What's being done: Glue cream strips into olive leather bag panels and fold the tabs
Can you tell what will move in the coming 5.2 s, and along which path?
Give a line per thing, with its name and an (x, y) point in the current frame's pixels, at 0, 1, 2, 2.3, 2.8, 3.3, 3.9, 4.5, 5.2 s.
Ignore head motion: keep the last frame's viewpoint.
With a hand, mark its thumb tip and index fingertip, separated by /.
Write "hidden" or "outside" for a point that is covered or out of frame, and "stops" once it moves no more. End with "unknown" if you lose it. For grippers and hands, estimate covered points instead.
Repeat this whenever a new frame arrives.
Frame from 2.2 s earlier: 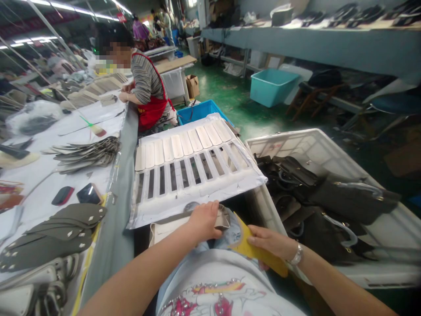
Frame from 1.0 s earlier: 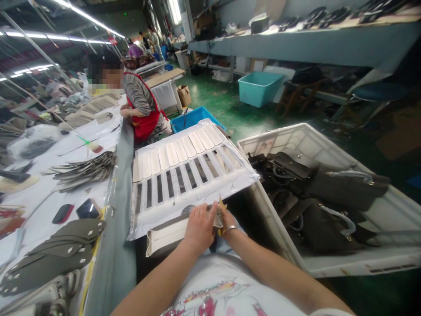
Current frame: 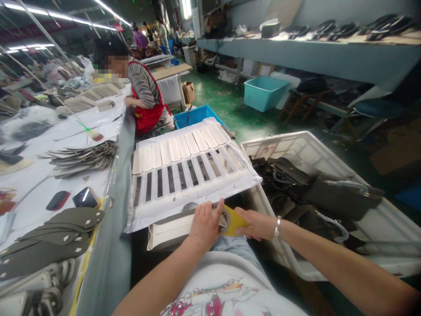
yellow plastic scraper: (237, 224) (233, 220) (232, 220) (232, 220) (231, 219) (230, 222) (228, 226) (243, 204) (237, 192)
left hand: (216, 223)/(222, 199) (219, 227)/(221, 199) (219, 220)/(225, 200) (228, 238)/(225, 202) (216, 220)/(225, 201) (213, 220)/(225, 202) (206, 228)/(217, 202) (209, 231)/(210, 200) (209, 228)/(213, 206)
right hand: (236, 232)/(238, 222) (230, 227)/(229, 219) (231, 225)/(228, 218) (232, 227)/(227, 218) (229, 226)/(224, 218) (228, 228)/(223, 218) (218, 227)/(220, 221) (232, 201)/(233, 200) (225, 188)/(225, 191)

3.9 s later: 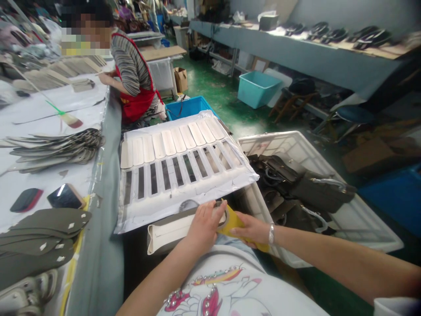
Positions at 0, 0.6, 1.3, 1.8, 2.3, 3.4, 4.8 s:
yellow plastic scraper: (237, 227) (259, 207) (248, 193) (243, 188) (219, 182) (149, 215) hidden
left hand: (213, 228)/(226, 202) (215, 232)/(218, 201) (216, 229)/(220, 206) (218, 224)/(219, 206) (218, 229)/(215, 208) (130, 239)/(154, 228) (131, 241)/(146, 229)
right hand: (228, 228)/(227, 221) (247, 204)/(246, 202) (236, 188)/(233, 191) (229, 185)/(228, 188) (209, 184)/(210, 188) (126, 233)/(144, 224) unknown

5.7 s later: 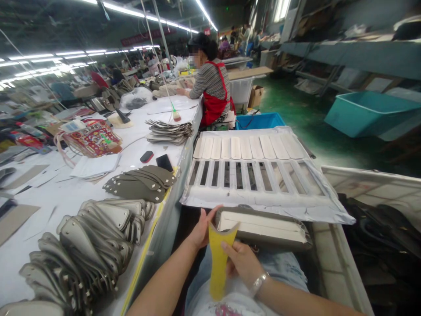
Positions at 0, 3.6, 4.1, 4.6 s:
yellow plastic scraper: (220, 256) hidden (287, 203) (287, 203)
olive leather bag with cream lining: (262, 229) hidden hidden (250, 211)
olive oval leather panel with studs: hidden (52, 292) (213, 232) (267, 227)
left hand: (204, 207)/(224, 206) (30, 285)/(40, 283) (151, 225)/(154, 219) (235, 218)/(225, 215)

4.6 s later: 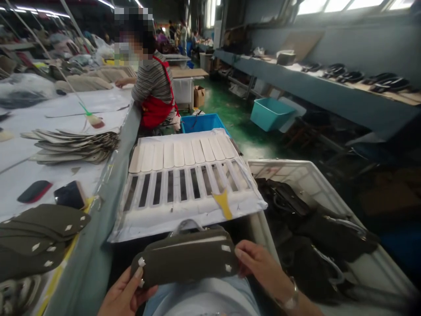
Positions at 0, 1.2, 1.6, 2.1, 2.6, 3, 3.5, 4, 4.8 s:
olive leather bag with cream lining: (187, 235) (187, 235) (187, 235) (187, 235) (190, 229) (190, 231) (190, 226) (190, 227) (184, 227)
olive oval leather panel with studs: (186, 261) (190, 253) (184, 255) (192, 249) (190, 253) (192, 254) (193, 251) (192, 249) (187, 251)
left hand: (147, 267)/(145, 257) (142, 259)/(136, 269) (139, 259)/(134, 271) (142, 258)/(136, 266) (226, 270)/(223, 229) (227, 263)/(226, 232) (229, 262)/(227, 232) (227, 276)/(225, 246) (141, 262)/(137, 266)

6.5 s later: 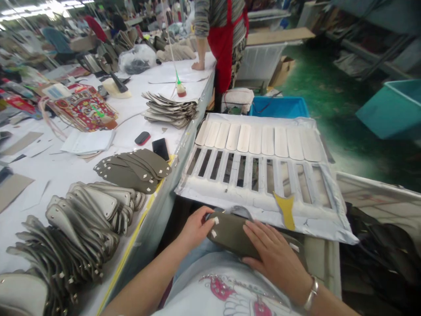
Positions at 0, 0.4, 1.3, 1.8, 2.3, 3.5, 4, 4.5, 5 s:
olive leather bag with cream lining: (240, 212) (239, 214) (237, 208) (236, 206) (242, 256) (237, 256) (240, 260) (246, 257) (259, 222)
left hand: (213, 221)/(215, 216) (213, 221)/(215, 215) (224, 243)/(218, 210) (223, 243)/(216, 210) (225, 244)/(218, 213) (215, 223)/(217, 213) (212, 227)/(216, 212) (214, 223)/(218, 213) (266, 273)/(271, 235)
right hand: (244, 256)/(241, 227) (228, 248)/(229, 219) (228, 235)/(230, 217) (224, 218)/(227, 220) (226, 223)/(230, 221) (236, 225)/(242, 223) (246, 235)/(247, 222) (260, 237)/(259, 224) (275, 259)/(275, 234)

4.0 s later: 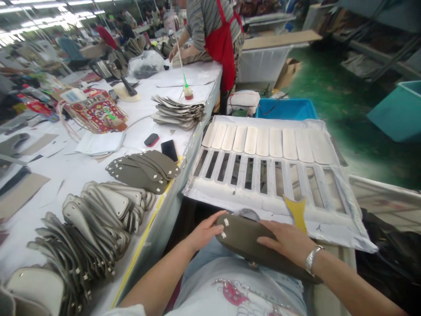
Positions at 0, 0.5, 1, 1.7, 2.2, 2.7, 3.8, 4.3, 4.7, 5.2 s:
olive leather bag with cream lining: (253, 262) (259, 259) (271, 224) (271, 218) (272, 265) (295, 275) hidden hidden (215, 207) (185, 272)
olive oval leather panel with studs: (267, 246) (266, 244) (269, 246) (271, 244) (264, 243) (279, 247) hidden hidden (184, 200) (167, 249)
left hand: (224, 227)/(227, 212) (225, 224)/(229, 214) (281, 277)/(285, 238) (285, 274)/(286, 234) (283, 276)/(291, 233) (284, 279)/(298, 230) unknown
right hand: (259, 237)/(258, 224) (272, 239)/(271, 226) (289, 262)/(287, 237) (283, 242)/(283, 236) (309, 255)/(297, 253) (332, 283)/(317, 276) unknown

